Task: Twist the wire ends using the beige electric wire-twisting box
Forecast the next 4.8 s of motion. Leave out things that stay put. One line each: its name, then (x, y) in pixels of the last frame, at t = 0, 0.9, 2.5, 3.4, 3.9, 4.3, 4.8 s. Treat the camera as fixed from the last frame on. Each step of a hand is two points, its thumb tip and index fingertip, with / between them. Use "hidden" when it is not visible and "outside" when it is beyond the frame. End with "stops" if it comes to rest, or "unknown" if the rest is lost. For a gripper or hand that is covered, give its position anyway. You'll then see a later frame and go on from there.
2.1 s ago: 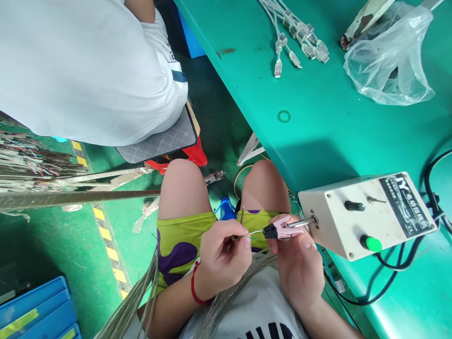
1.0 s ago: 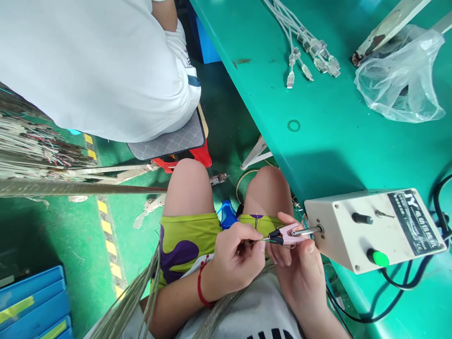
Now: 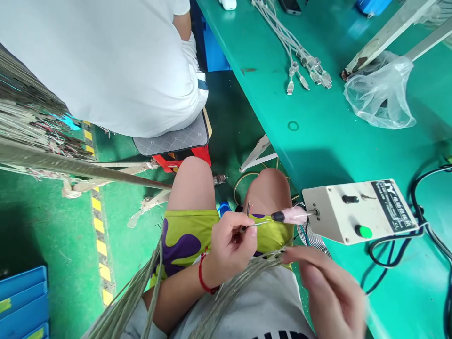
grey cable with stripped wire ends: (244, 227) (252, 222) (247, 229) (266, 246) (265, 247) (271, 253) (255, 234)
left hand: (253, 228)/(253, 227) (261, 224)/(262, 222) (255, 230)/(255, 229) (269, 246)/(275, 248) (267, 245)/(276, 249) (276, 265)/(281, 271) (260, 238)/(265, 243)
right hand: (296, 262)/(283, 251) (309, 211)/(286, 204) (293, 269)/(290, 254) (275, 246)/(278, 247) (275, 244)/(272, 247) (284, 243)/(279, 245) (309, 216)/(280, 209)

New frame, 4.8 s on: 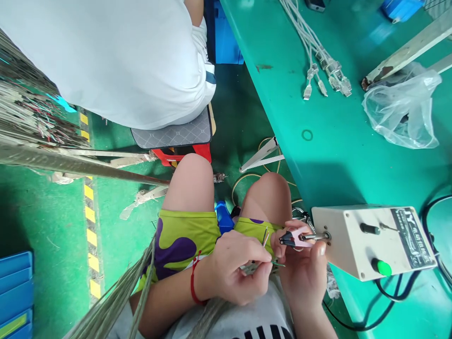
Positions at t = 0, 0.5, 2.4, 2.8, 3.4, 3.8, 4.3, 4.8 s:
grey cable with stripped wire ends: (260, 256) (257, 239) (252, 245) (256, 242) (258, 234) (261, 234) (261, 236) (258, 238)
left hand: (264, 260)/(271, 270) (263, 239)/(267, 244) (260, 250)/(264, 252) (264, 248)/(269, 250) (266, 239)/(269, 240) (267, 239)/(271, 241) (267, 240)/(271, 243) (264, 241)/(269, 245)
right hand: (322, 241)/(287, 227) (320, 237)/(293, 226) (299, 306)/(300, 293) (314, 253)/(282, 222) (325, 238)/(290, 226) (324, 238)/(291, 226) (315, 292)/(301, 274) (358, 289)/(376, 265)

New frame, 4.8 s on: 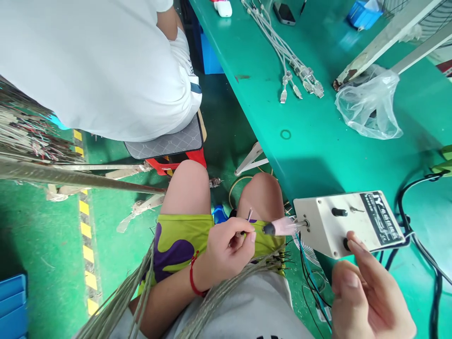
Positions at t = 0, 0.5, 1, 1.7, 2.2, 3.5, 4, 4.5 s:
grey cable with stripped wire ends: (244, 232) (238, 238) (241, 234) (247, 228) (248, 230) (247, 232) (237, 240) (254, 260)
left hand: (250, 234)/(253, 237) (246, 242)/(249, 244) (248, 238)/(251, 239) (253, 231)/(257, 232) (253, 232)/(257, 236) (250, 235)/(253, 239) (240, 254)/(247, 253) (251, 270)/(263, 280)
right hand: (336, 269)/(350, 246) (313, 286)/(298, 268) (301, 233)/(272, 214) (294, 224)/(272, 215) (295, 225)/(271, 216) unknown

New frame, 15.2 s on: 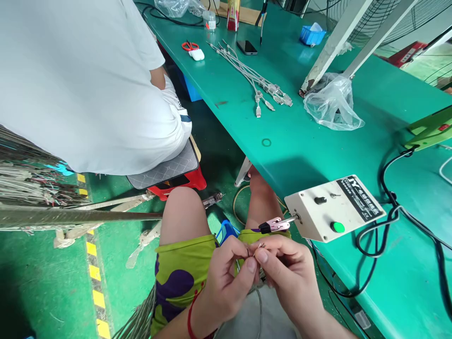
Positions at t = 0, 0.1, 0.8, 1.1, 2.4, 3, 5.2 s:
grey cable with stripped wire ends: (255, 258) (255, 258) (248, 250) (247, 246) (240, 236) (244, 235) (247, 232)
left hand: (253, 259)/(249, 271) (252, 261)/(248, 270) (243, 246)/(243, 258) (247, 241)/(248, 248) (246, 229)/(245, 236) (252, 228)/(246, 238) (251, 229)/(250, 231)
right hand: (254, 250)/(251, 254) (254, 248)/(252, 251) (254, 241)/(246, 245) (255, 240)/(249, 242) (289, 220)/(266, 211) (287, 220)/(266, 216) (364, 244)/(337, 229)

